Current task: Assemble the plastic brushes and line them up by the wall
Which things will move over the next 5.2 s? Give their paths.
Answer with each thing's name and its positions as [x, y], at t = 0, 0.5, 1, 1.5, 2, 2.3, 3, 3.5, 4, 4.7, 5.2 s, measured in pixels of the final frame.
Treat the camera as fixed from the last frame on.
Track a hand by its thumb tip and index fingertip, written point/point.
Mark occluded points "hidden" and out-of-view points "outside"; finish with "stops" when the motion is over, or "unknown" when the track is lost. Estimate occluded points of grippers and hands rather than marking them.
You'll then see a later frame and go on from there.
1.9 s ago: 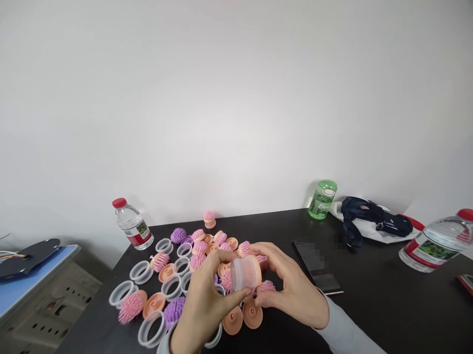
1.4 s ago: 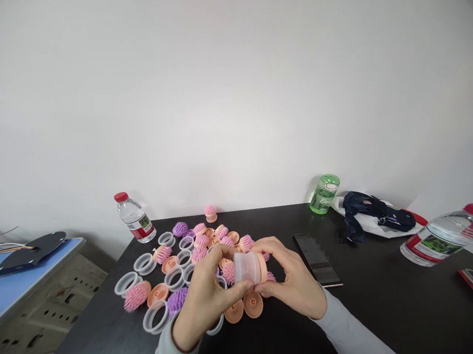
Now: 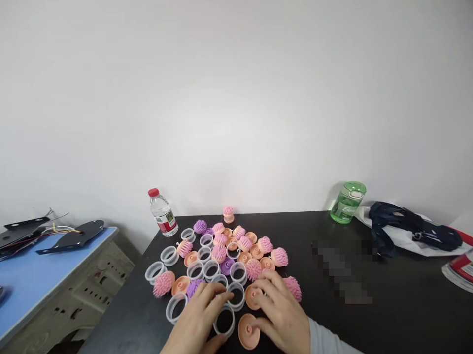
clear plastic ring: [224, 321] hidden hidden hidden hidden hidden hidden hidden hidden hidden [225, 308]
peach plastic cap: [249, 331] hidden hidden hidden hidden hidden hidden hidden hidden hidden [248, 318]
pink brush head with white stem: [228, 211] [226, 212] [237, 209] [283, 283] [283, 301] [282, 306] [283, 306] [287, 307] [287, 304] [286, 334] [299, 352]
clear plastic ring: [228, 216] [231, 215] [233, 214] [269, 289] [268, 303] [268, 307] [269, 307] [273, 308] [273, 305] [265, 333] outside
peach plastic cap: [228, 219] [229, 218] [230, 217] [260, 294] hidden hidden hidden hidden hidden [254, 335] outside
left hand: [213, 330]/[237, 298] [211, 277]/[211, 267] [213, 278]/[214, 269] [271, 302]/[263, 281] [262, 306]/[266, 300] [262, 309]/[265, 309] [260, 308]/[267, 306] [260, 312]/[268, 311] [263, 308]/[270, 307] [265, 352]/[264, 298] outside
right hand: [249, 318]/[252, 309] [223, 218]/[224, 210] [233, 212]/[235, 205] [281, 300]/[282, 275] [280, 319]/[278, 295] [285, 333]/[275, 300] [289, 335]/[274, 295] [283, 346]/[270, 291] [282, 338]/[272, 288] [283, 338]/[270, 324] outside/[283, 340]

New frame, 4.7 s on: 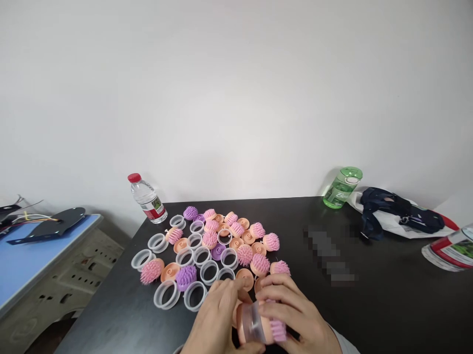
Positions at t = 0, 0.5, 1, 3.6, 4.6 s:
pink brush head with white stem: [273, 328] [285, 334] [270, 310] [270, 315] [270, 315]
clear plastic ring: [253, 324] outside [227, 315] [216, 327] [217, 333]
peach plastic cap: [241, 324] outside [238, 324] [248, 331] [248, 331]
left hand: [252, 337]/[253, 287] outside/[257, 349] [236, 334]/[230, 289] [218, 337]/[214, 310] [228, 283]/[231, 263]
right hand: [271, 330]/[258, 316] outside/[270, 324] [267, 332]/[264, 298] [264, 321]/[262, 310] [260, 276]/[248, 253]

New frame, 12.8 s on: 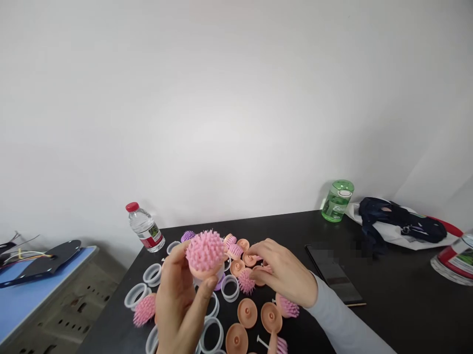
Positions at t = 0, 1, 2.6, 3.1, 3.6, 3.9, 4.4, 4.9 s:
clear plastic ring: hidden [216, 250] [245, 275] [247, 284] [247, 282] [243, 291] [248, 279] [254, 277]
pink brush head with white stem: [205, 253] [195, 259] [225, 288] [226, 285] [225, 288] [223, 285] [227, 287] [235, 288]
peach plastic cap: hidden [249, 261] [260, 269] [262, 283] [261, 277] [259, 291] [263, 275] [268, 270]
right hand: [253, 272]/[248, 261] [259, 277]/[254, 276] [259, 290]/[253, 246] [257, 300]/[251, 272] [263, 314]/[250, 258] [260, 306]/[254, 309] [268, 309]/[249, 261] [265, 292]/[265, 282]

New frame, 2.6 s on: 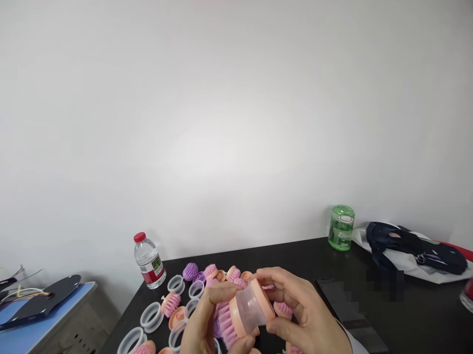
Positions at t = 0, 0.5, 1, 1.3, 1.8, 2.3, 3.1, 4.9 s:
clear plastic ring: [250, 307] [252, 316] [250, 315] [246, 326] [250, 311] [258, 310] [258, 313] [251, 323]
pink brush head with white stem: [230, 321] [231, 317] [230, 320] [227, 319] [231, 319] [240, 322] [239, 319] [229, 335]
peach plastic cap: [263, 300] [266, 316] [265, 309] [264, 326] [266, 306] [271, 301] [272, 308] [282, 305]
right hand: [264, 325]/[256, 275] [262, 335]/[254, 301] [266, 346]/[253, 288] [265, 342]/[259, 346] [271, 340]/[253, 292] [267, 322]/[269, 315] [265, 323]/[273, 318] [272, 320]/[264, 293]

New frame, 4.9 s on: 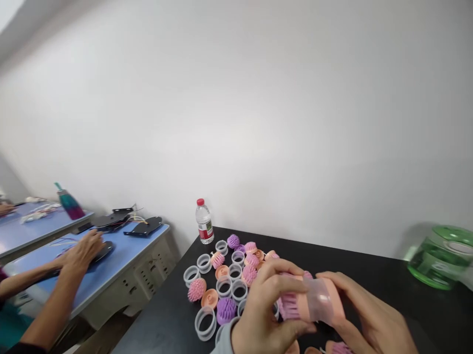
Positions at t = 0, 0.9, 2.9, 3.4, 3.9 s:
clear plastic ring: [319, 300] [320, 293] [378, 250] [377, 257] [377, 257]
pink brush head with white stem: [295, 299] [302, 278] [381, 244] [378, 248] [378, 248]
peach plastic cap: [335, 302] [317, 305] hidden [377, 261] [377, 261]
left hand: [321, 335]/[310, 290] [290, 292]/[292, 271] unknown
right hand: [325, 310]/[315, 282] [324, 323]/[309, 287] [372, 246]/[379, 244] [303, 294]/[292, 280] [298, 314]/[275, 299]

